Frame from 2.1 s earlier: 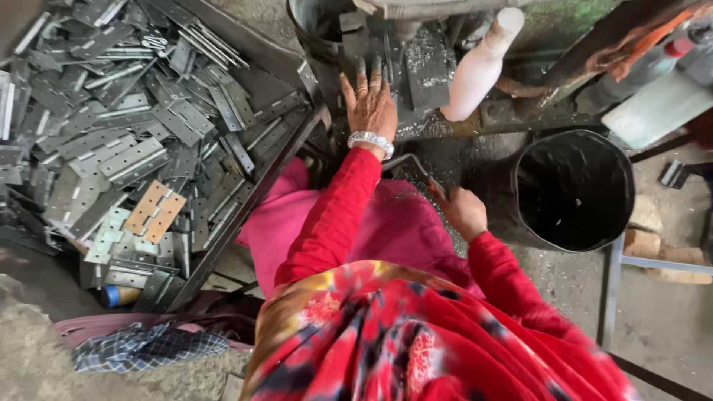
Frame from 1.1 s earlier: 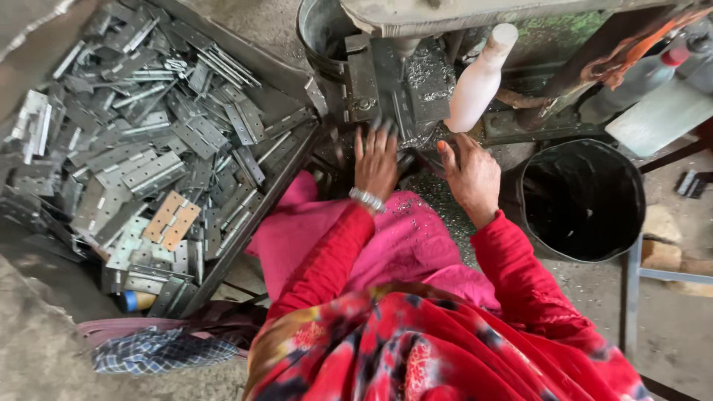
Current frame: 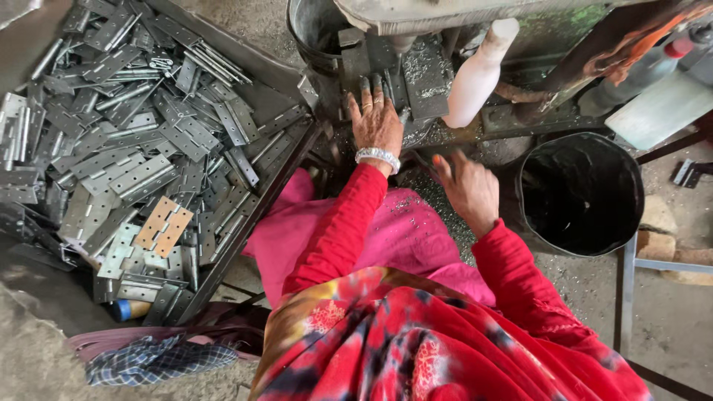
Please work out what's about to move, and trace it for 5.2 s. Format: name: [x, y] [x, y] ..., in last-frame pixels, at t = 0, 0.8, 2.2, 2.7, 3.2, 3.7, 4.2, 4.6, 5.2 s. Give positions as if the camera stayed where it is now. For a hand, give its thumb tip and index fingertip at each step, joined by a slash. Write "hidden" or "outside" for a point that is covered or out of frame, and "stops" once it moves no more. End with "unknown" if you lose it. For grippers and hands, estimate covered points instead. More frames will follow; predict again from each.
bent metal lever handle: [417, 158] [420, 162] [412, 160] [403, 146] [405, 146] [408, 138] [418, 154] stops
steel hinge: [382, 76] [384, 72] [375, 50] [375, 50] [375, 50] [375, 50] [375, 50] hidden hidden
steel hinge: [235, 120] [235, 120] [235, 120] [236, 104] [246, 103] [298, 88] [378, 88] [377, 81] [372, 75]
left hand: [405, 109]/[382, 91] [390, 106]/[385, 90] [345, 143]/[342, 127] [233, 110]/[224, 101] [236, 115]/[220, 96] [301, 109]/[285, 102] [389, 118]/[380, 89] [394, 109]/[380, 92] [392, 109]/[380, 94]
right hand: [435, 163]/[454, 170] [435, 182]/[447, 198] [448, 167]/[458, 165] [435, 124]/[445, 124] [439, 129]/[444, 127] [436, 134]/[450, 140] [438, 133]/[448, 137] [433, 142]/[444, 146] [434, 169]/[447, 183]

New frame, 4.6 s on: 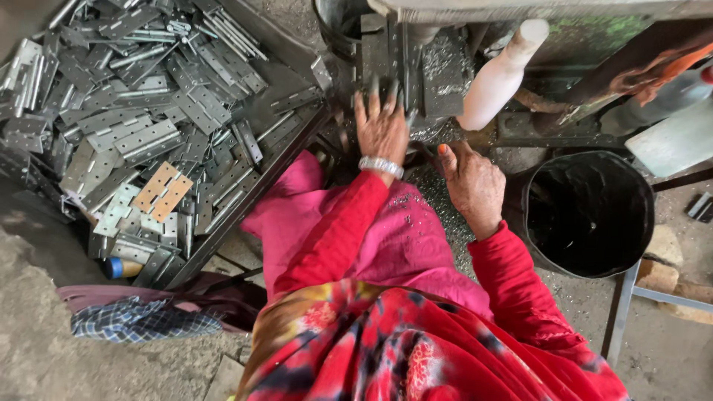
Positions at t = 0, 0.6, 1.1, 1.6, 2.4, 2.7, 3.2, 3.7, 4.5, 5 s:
steel hinge: [396, 80] [393, 73] [395, 64] [387, 63] [394, 57] [396, 47] [406, 94] [402, 109] [398, 77] [398, 69]
left hand: [410, 111]/[398, 92] [408, 111]/[397, 94] [406, 99]/[401, 89] [397, 101]/[396, 77] [402, 85]/[398, 72] [403, 82]/[402, 70] [408, 109]/[406, 95] [413, 138]/[397, 117] [403, 105]/[398, 95] [404, 98]/[399, 87]
right hand: [444, 148]/[455, 153] [442, 176]/[453, 191] [445, 168]/[461, 184] [435, 182]/[444, 189] [441, 178]/[449, 189] [435, 189]/[451, 199] [423, 177]/[449, 182] [423, 182]/[452, 183] [434, 183]/[450, 194] [438, 187]/[455, 194]

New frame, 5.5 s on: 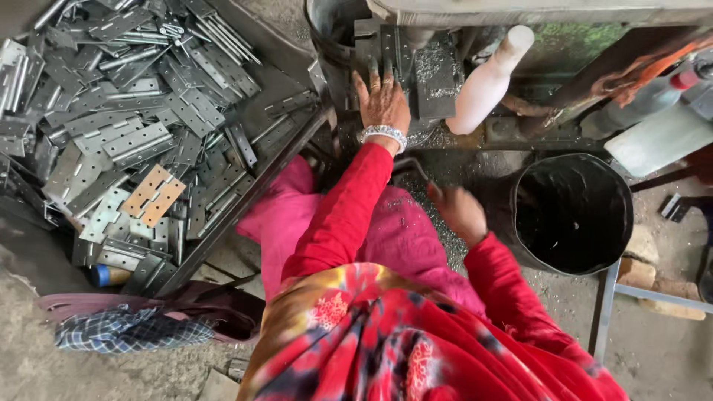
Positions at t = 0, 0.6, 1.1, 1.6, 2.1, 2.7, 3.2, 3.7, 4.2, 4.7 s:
bent metal lever handle: [416, 165] [412, 156] [411, 149] hidden hidden hidden hidden [437, 174] [426, 158] [419, 171]
steel hinge: [292, 104] [292, 104] [287, 99] [415, 123] [432, 141] [430, 142] [424, 145] [418, 138] [401, 113] [397, 96]
left hand: [399, 89]/[393, 78] [303, 116]/[296, 98] [277, 101]/[278, 103] [416, 130]/[409, 122] [427, 142]/[417, 127] [422, 150]/[417, 138] [416, 153]/[418, 141] [407, 142]/[404, 124] [415, 136]/[400, 120] [401, 117]/[396, 102]
right hand: [430, 183]/[446, 194] [439, 155]/[454, 149] [432, 150]/[446, 148] [421, 159]/[433, 115] [439, 155]/[435, 136] [437, 161]/[439, 129] [431, 171]/[436, 141] [448, 149]/[467, 120] [432, 165]/[448, 152] [429, 199]/[443, 210]

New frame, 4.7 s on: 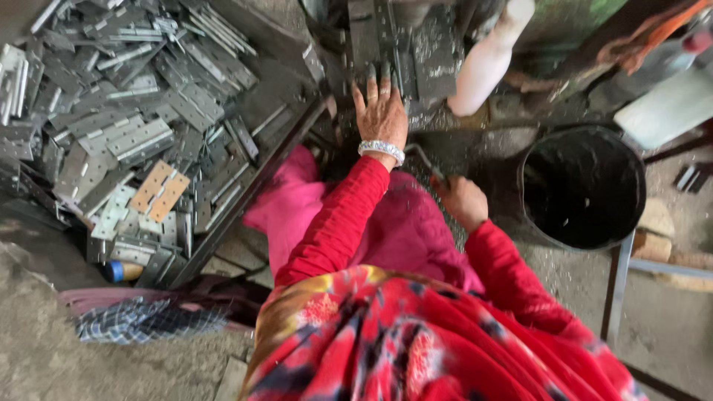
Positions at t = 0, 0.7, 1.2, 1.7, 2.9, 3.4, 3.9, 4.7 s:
bent metal lever handle: [419, 151] [419, 132] [418, 124] [425, 147] [418, 150] [419, 145] [418, 150] [418, 142]
steel hinge: [390, 74] [384, 41] [385, 28] [390, 77] [392, 67] [391, 53] [388, 47] [393, 29]
left hand: [397, 97]/[391, 82] [394, 72]/[391, 54] [392, 67]/[388, 50] [400, 110]/[391, 84] [404, 97]/[389, 83] [397, 83]/[391, 71] [393, 79]/[388, 67] [391, 96]/[389, 74]
right hand: [431, 180]/[446, 191] [444, 150]/[455, 166] [442, 150]/[452, 161] [446, 140]/[456, 142] [439, 159]/[453, 170] [440, 156]/[456, 172] [439, 169]/[445, 168] [444, 159]/[455, 166]

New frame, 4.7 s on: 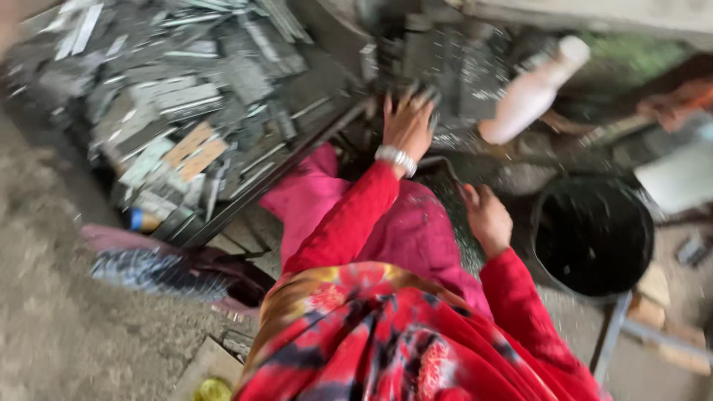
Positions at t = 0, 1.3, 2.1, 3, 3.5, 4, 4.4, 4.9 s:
bent metal lever handle: [446, 164] [460, 158] [449, 166] [446, 171] [446, 162] [456, 171] [463, 171] [449, 161]
steel hinge: hidden [445, 104] [438, 83] [439, 70] [439, 51] [443, 130] [452, 79] [436, 92]
left hand: [431, 116]/[432, 96] [445, 126]/[448, 115] [441, 114]/[438, 100] [439, 102]/[439, 81] [440, 83]/[437, 73] [428, 147]/[431, 137] [462, 105]/[457, 103] [446, 120]/[433, 90]
right hand: [467, 185]/[475, 193] [476, 149]/[487, 155] [458, 194]/[470, 210] [462, 197]/[466, 213] [461, 191]/[467, 208] [480, 161]/[487, 171] [479, 159]/[485, 166] [470, 161]/[478, 171]

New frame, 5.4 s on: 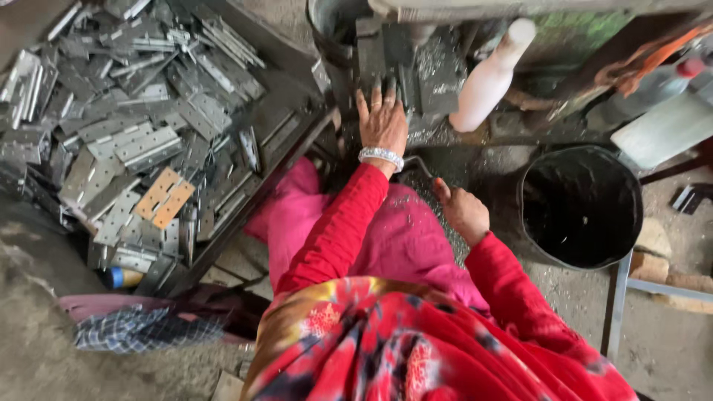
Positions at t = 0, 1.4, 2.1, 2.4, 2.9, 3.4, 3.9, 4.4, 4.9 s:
bent metal lever handle: [419, 162] [422, 161] [410, 148] [412, 149] [414, 149] [412, 149] [418, 150] [427, 147] [445, 156]
steel hinge: [397, 84] [395, 54] [402, 44] stops
left hand: [401, 110]/[396, 101] [405, 83]/[398, 65] [266, 138]/[257, 122] [262, 131]/[254, 118] [275, 143]/[259, 129] [276, 145]/[260, 134] [277, 142]/[262, 132] [277, 139]/[264, 128] [284, 153]/[270, 144]
right hand: [440, 175]/[450, 195] [439, 182]/[449, 199] [444, 137]/[453, 139] [445, 142]/[454, 139] [443, 146]/[455, 147] [440, 149]/[455, 156] [446, 153]/[456, 156] [452, 168]/[463, 167] [462, 184]/[470, 179]

